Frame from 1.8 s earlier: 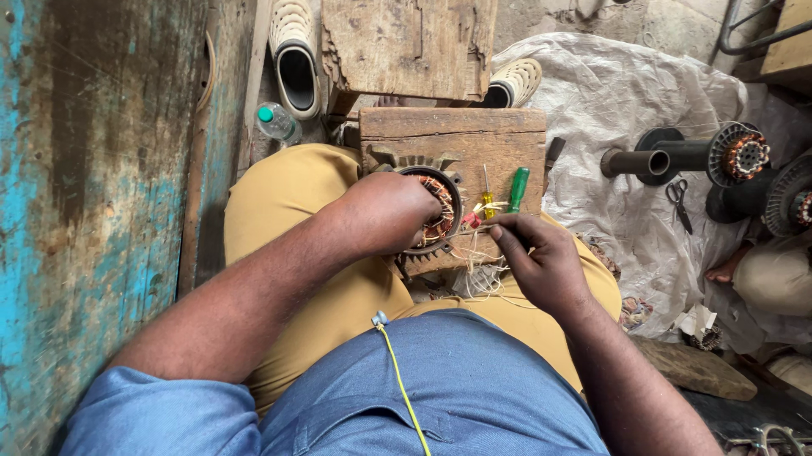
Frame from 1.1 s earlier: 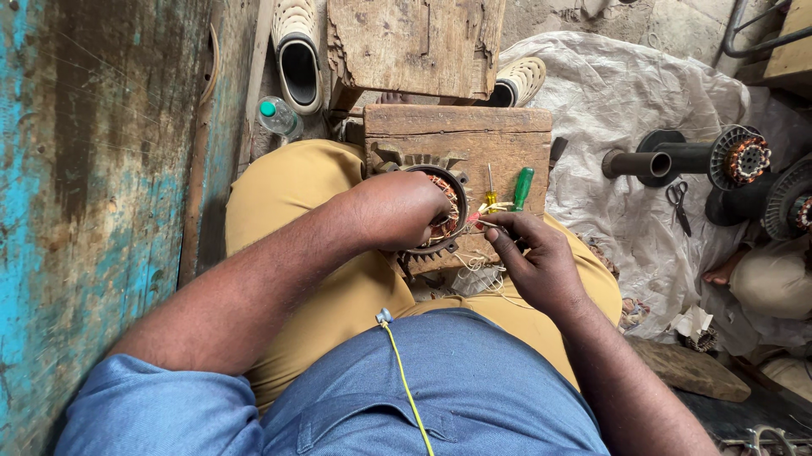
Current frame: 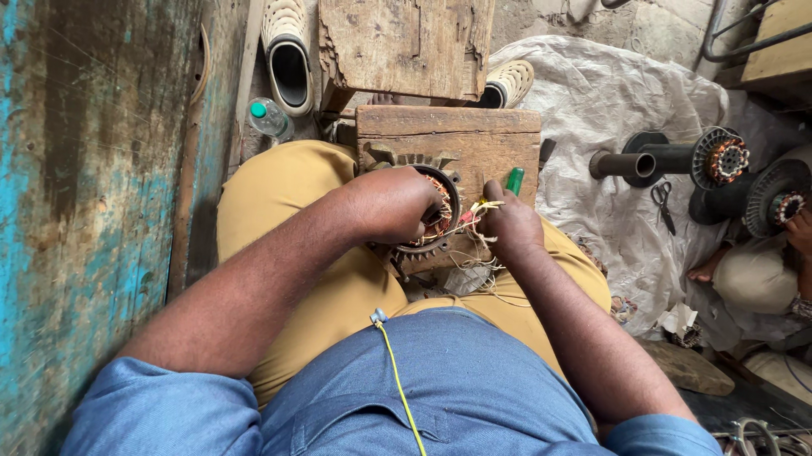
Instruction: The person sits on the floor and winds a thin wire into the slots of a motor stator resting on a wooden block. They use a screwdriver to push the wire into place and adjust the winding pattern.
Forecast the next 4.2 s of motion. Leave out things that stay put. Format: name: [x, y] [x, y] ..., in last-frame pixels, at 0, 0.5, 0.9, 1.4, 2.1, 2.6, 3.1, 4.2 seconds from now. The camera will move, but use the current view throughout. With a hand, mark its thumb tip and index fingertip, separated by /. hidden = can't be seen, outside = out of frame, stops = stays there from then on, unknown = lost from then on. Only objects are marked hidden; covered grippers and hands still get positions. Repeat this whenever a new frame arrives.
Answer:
yellow-handled screwdriver: [483, 203] [535, 203] [578, 229] [494, 261] [464, 255] [472, 236] stops
thin white binding string: [475, 260] [488, 266] [487, 266] [469, 262] [456, 259] [472, 264] stops
right hand: [485, 214]/[493, 199] [541, 210]/[538, 177] [582, 236]/[573, 211] [490, 263]/[493, 244] [462, 259]/[457, 242] [475, 246]/[468, 229] [474, 246]/[462, 230] [476, 241]/[465, 224]

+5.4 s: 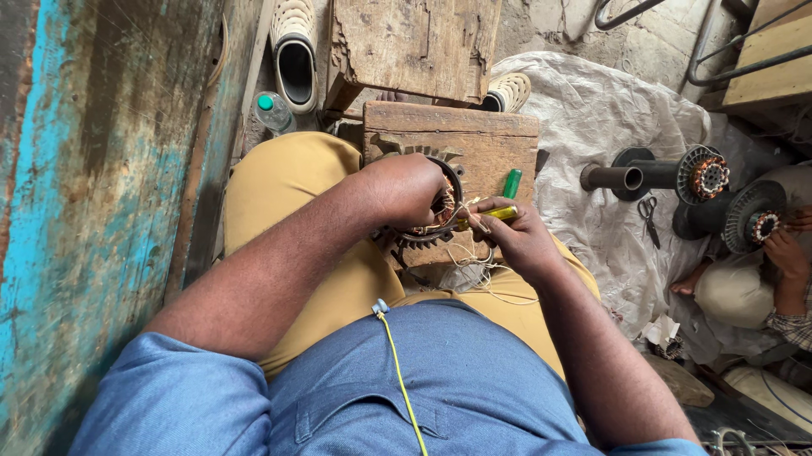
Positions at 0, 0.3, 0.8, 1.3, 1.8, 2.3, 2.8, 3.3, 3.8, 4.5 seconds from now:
yellow-handled screwdriver: [486, 217] [482, 216] [484, 214] [483, 214] [484, 223] [486, 231] [481, 234] [477, 220] stops
left hand: [425, 218]/[424, 207] [422, 215]/[421, 204] [409, 207]/[409, 205] [405, 206]/[404, 205] [406, 206]/[405, 206] [410, 207]/[410, 204] [410, 203]/[411, 199] [412, 202]/[411, 197] stops
right hand: [476, 218]/[468, 215] [474, 210]/[469, 213] [477, 207]/[472, 218] [478, 209]/[466, 212] [479, 224]/[468, 215] [483, 233]/[470, 221] [477, 237]/[464, 224] [475, 213]/[461, 215] [477, 206]/[464, 216] [477, 205]/[465, 215]

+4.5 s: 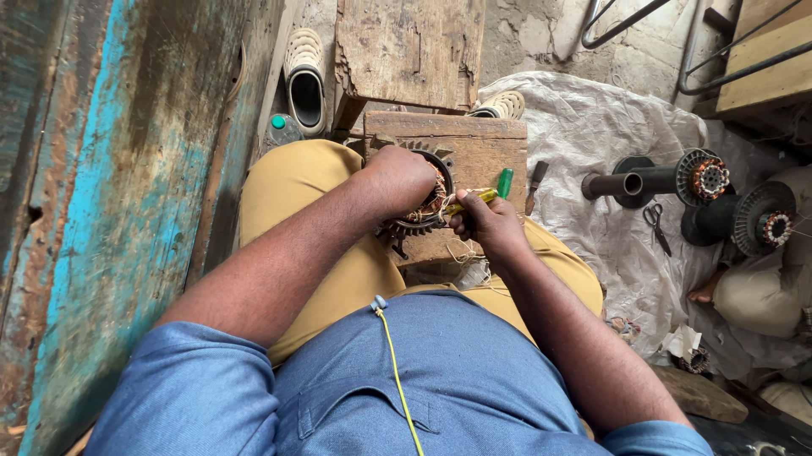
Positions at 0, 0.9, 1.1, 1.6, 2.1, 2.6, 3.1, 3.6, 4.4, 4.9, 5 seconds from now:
yellow-handled screwdriver: [466, 203] [464, 197] [464, 200] [464, 199] [464, 202] [481, 215] [491, 201] [480, 195] stops
thin white binding string: [463, 251] [462, 256] [461, 257] [461, 257] [458, 256] [458, 254] [468, 250] [457, 255] [441, 201] [441, 208] [445, 212]
right hand: [464, 193]/[455, 204] [463, 196]/[449, 203] [462, 198]/[448, 203] [462, 195]/[448, 205] [463, 199]/[450, 208] [486, 208]/[477, 219] [484, 211]/[500, 203] [468, 224]/[473, 224] [427, 236]/[432, 225] [434, 246]/[444, 237] [442, 249]/[448, 239]

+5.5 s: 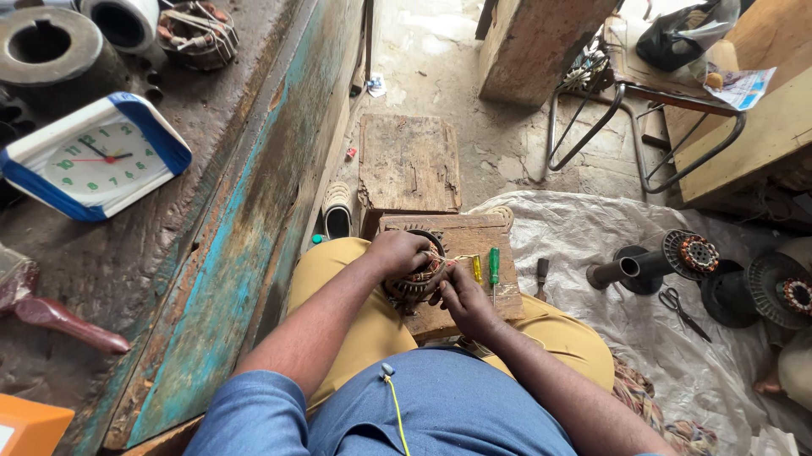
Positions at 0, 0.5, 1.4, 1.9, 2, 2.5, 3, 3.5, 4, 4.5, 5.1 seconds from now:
thin white binding string: [438, 258] [452, 268] [439, 329] [418, 315] [419, 313] [408, 306] [400, 303] [415, 312] stops
left hand: [429, 258]/[425, 253] [453, 258]/[447, 260] [387, 329]/[372, 321] [351, 306]/[338, 303] [351, 304]/[336, 301] [339, 280]/[317, 279] [351, 271]/[330, 259] [407, 291]/[409, 268] [423, 282]/[425, 279] [432, 272]/[428, 267] [424, 262]/[422, 257]
right hand: [442, 283]/[439, 282] [447, 299]/[450, 295] [450, 309]/[450, 304] [475, 338]/[471, 329] [496, 357]/[488, 351] [479, 309]/[476, 287] [442, 290]/[442, 274] [446, 287]/[453, 271] [441, 289]/[449, 268] [445, 282]/[444, 279] [451, 283]/[452, 287]

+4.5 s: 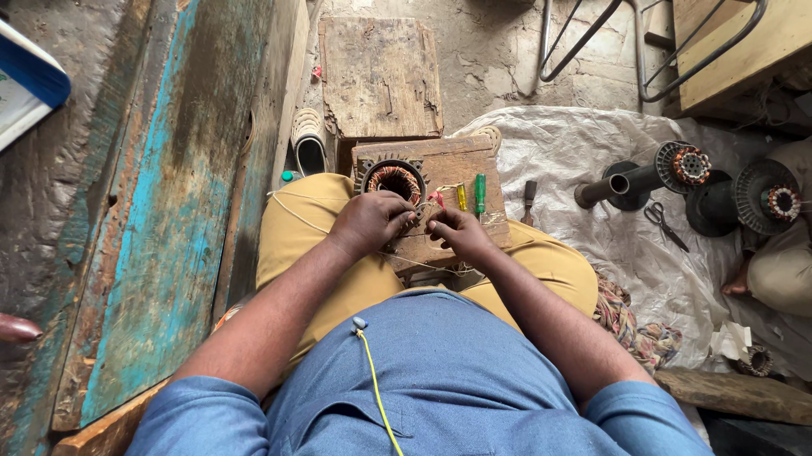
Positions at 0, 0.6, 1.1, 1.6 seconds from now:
thin white binding string: [403, 258] [403, 258] [411, 264] [404, 277]
left hand: [413, 217]/[409, 211] [405, 206]/[402, 201] [418, 239]/[420, 236] [435, 260]/[437, 250]
right hand: [430, 225]/[429, 222] [436, 226]/[438, 231] [465, 222]/[448, 220] [446, 351]/[411, 341]

